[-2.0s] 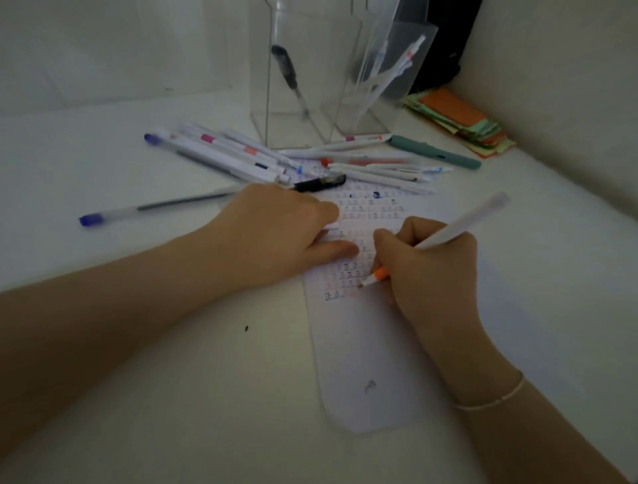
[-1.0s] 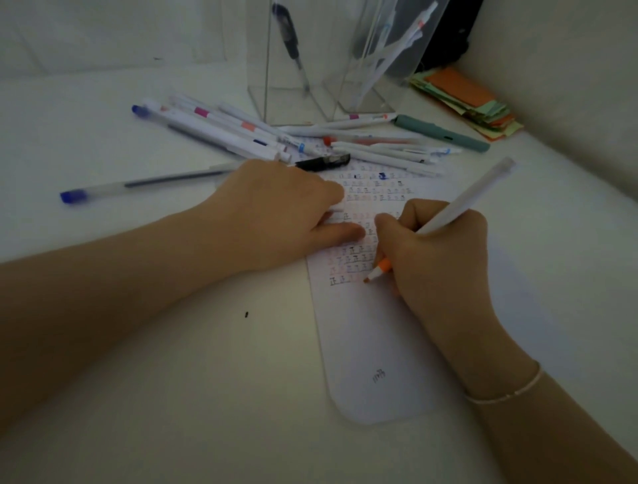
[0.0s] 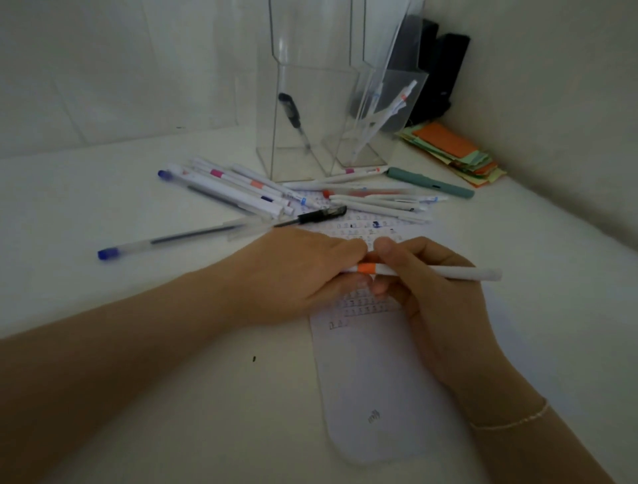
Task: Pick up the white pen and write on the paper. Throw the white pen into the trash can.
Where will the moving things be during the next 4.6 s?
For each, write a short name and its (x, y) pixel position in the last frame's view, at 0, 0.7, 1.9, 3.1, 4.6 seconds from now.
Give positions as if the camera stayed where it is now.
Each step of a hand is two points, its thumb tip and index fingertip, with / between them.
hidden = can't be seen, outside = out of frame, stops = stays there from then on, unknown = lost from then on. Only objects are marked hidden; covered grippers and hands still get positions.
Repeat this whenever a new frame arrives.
white pen with orange band: (424, 271) (386, 262) hidden hidden hidden
white retractable pen: (387, 204) (387, 204) hidden hidden (450, 189)
left hand: (369, 274)/(347, 276) (356, 254)/(351, 255) outside (345, 237)/(347, 240) (361, 198)/(381, 217)
right hand: (382, 246)/(377, 261) (364, 227)/(352, 247) outside (383, 204)/(376, 189) (485, 60)/(500, 129)

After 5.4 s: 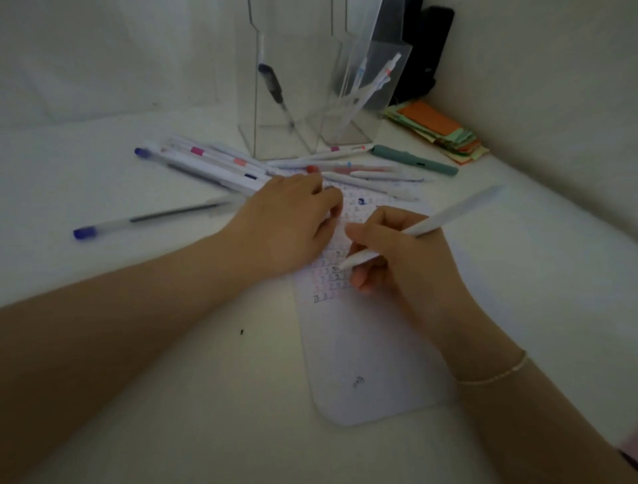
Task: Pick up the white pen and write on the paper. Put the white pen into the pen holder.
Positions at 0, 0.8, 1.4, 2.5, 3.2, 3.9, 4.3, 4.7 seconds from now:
white retractable pen: (421, 229) (434, 232) (427, 232) (387, 143) outside (344, 84) stops
black capped pen with clear barrel: (231, 204) (231, 204) (231, 204) (231, 204) (231, 204) (231, 204) (330, 144) (342, 75)
left hand: (334, 216)/(329, 214) (330, 213)/(328, 207) (334, 212)/(332, 205) (361, 203)/(346, 223) (303, 218)/(312, 195) (318, 208)/(317, 201) (341, 153)/(334, 157) (302, 72)/(287, 44)
right hand: (343, 225)/(355, 251) (367, 242)/(381, 265) (363, 245)/(374, 268) (389, 115)/(405, 61) outside (374, 30)/(370, 26) (378, 155)/(371, 155) (361, 109)/(360, 109)

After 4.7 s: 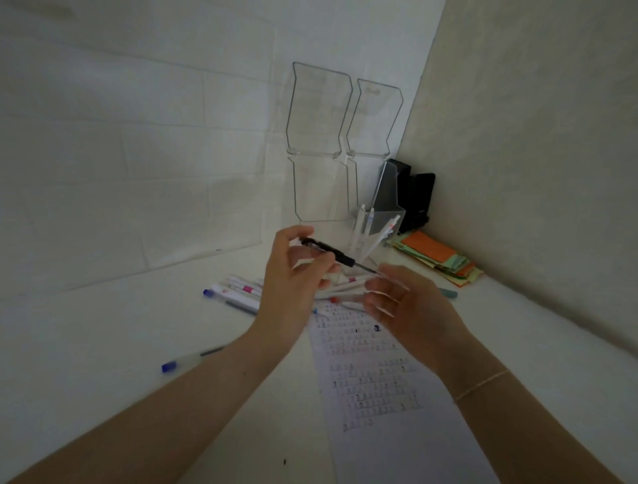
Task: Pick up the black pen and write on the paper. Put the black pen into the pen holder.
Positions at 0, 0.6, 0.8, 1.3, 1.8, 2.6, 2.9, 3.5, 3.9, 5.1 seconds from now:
black capped pen with clear barrel: (359, 265) (410, 283) (421, 285) (459, 351) (438, 369) (438, 366) (438, 362) (454, 373) (425, 363) (351, 163)
left hand: (331, 254)/(321, 238) (377, 301)/(383, 317) (390, 304)/(372, 324) (354, 328)/(352, 327) (347, 339)/(357, 334) (347, 339)/(355, 333) (347, 340)/(358, 334) (373, 373)/(373, 341) (383, 359)/(382, 348) (326, 322)/(335, 311)
right hand: (372, 275)/(371, 275) (360, 281)/(349, 299) (368, 280)/(355, 303) (382, 349)/(389, 353) (379, 367)/(394, 399) (381, 370)/(393, 397) (385, 369)/(403, 397) (414, 338)/(411, 359) (418, 335)/(394, 353) (351, 158)/(363, 101)

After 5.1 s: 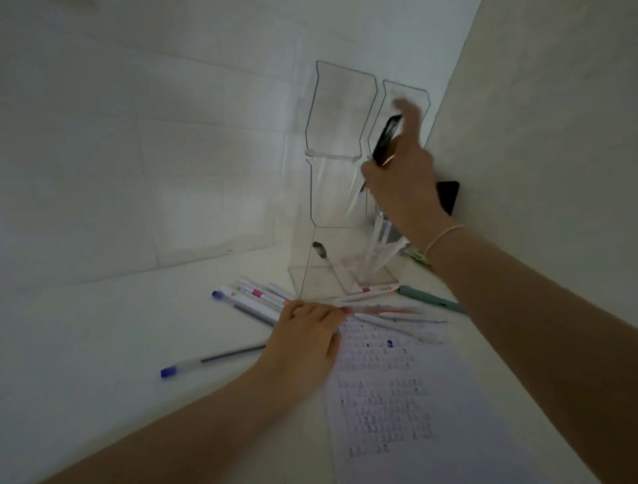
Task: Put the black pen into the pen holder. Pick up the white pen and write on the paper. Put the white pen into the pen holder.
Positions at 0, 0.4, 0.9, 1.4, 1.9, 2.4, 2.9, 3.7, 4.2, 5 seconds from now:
black capped pen with clear barrel: (372, 168) (331, 246) (332, 257) stops
white pen with translucent clip: (285, 292) (285, 292) (382, 309) (424, 298) (435, 352) (472, 386) (462, 382) (464, 379) (436, 316) (442, 178)
left hand: (336, 333)/(346, 322) (334, 336)/(342, 338) (381, 287)/(389, 272) (364, 327)/(381, 323) (356, 353)/(370, 349) (356, 353)/(369, 351) (358, 356)/(368, 351) (365, 354)/(371, 349) (388, 353)/(383, 354) (375, 366)/(375, 327)
right hand: (372, 163)/(388, 103) (333, 204)/(329, 214) (349, 302)/(339, 300) (454, 245)/(448, 289) (422, 323)/(401, 355) (405, 385)/(414, 419) (400, 391)/(415, 417) (404, 383)/(422, 415) (398, 302)/(399, 318) (449, 153)/(440, 168)

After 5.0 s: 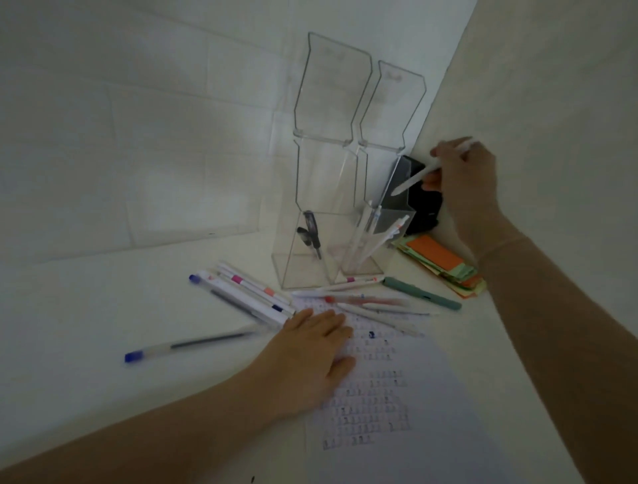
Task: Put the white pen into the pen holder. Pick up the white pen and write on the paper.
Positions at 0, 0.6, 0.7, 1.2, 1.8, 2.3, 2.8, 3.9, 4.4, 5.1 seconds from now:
white pen with translucent clip: (434, 167) (376, 233) stops
white pen with black label: (377, 317) (377, 317) (373, 315) (406, 265) (391, 302) (443, 320) (460, 383) (444, 375) (450, 368) (396, 308)
left hand: (355, 357)/(358, 318) (356, 353)/(360, 314) (356, 354)/(361, 314) (358, 355)/(358, 317) (352, 359)/(344, 333) (357, 355)/(352, 323) (355, 361)/(349, 326) (355, 361)/(353, 321) (370, 349)/(370, 333) (364, 337)/(361, 337)
right hand: (443, 141)/(432, 156) (393, 274)/(397, 277) (393, 322)/(395, 316) (419, 263)/(424, 265) (420, 246)/(420, 280) (451, 274)/(426, 300) (383, 360)/(399, 390) (375, 381)/(391, 411) (381, 351)/(394, 379) (421, 255)/(411, 297)

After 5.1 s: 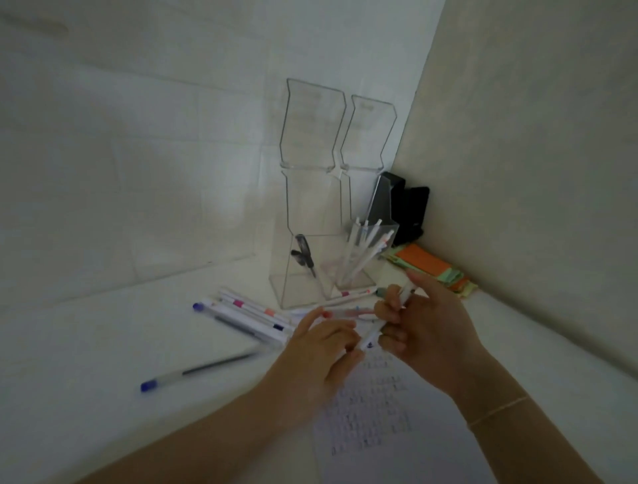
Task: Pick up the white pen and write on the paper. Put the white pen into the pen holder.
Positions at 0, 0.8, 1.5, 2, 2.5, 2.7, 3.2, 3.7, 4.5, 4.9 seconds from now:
white pen with black label: (387, 316) (351, 249) stops
white pen with blue label: (390, 318) (390, 318) (375, 330) (373, 371) (366, 295) (373, 301) (428, 317) (444, 383) (443, 374) (442, 375)
left hand: (360, 347)/(358, 346) (337, 356)/(335, 348) (335, 353)/(331, 330) (334, 355)/(341, 331) (347, 326)/(346, 328) (359, 331)/(350, 338) (336, 333)/(345, 330) (334, 348)/(337, 337) stops
right hand: (403, 267)/(398, 305) (365, 214)/(363, 224) (398, 310)/(382, 310) (363, 370)/(375, 336) (359, 286)/(351, 290) (389, 251)/(377, 289) (416, 263)/(418, 305) (374, 376)/(385, 391) (385, 389)/(400, 406) (382, 389)/(397, 409)

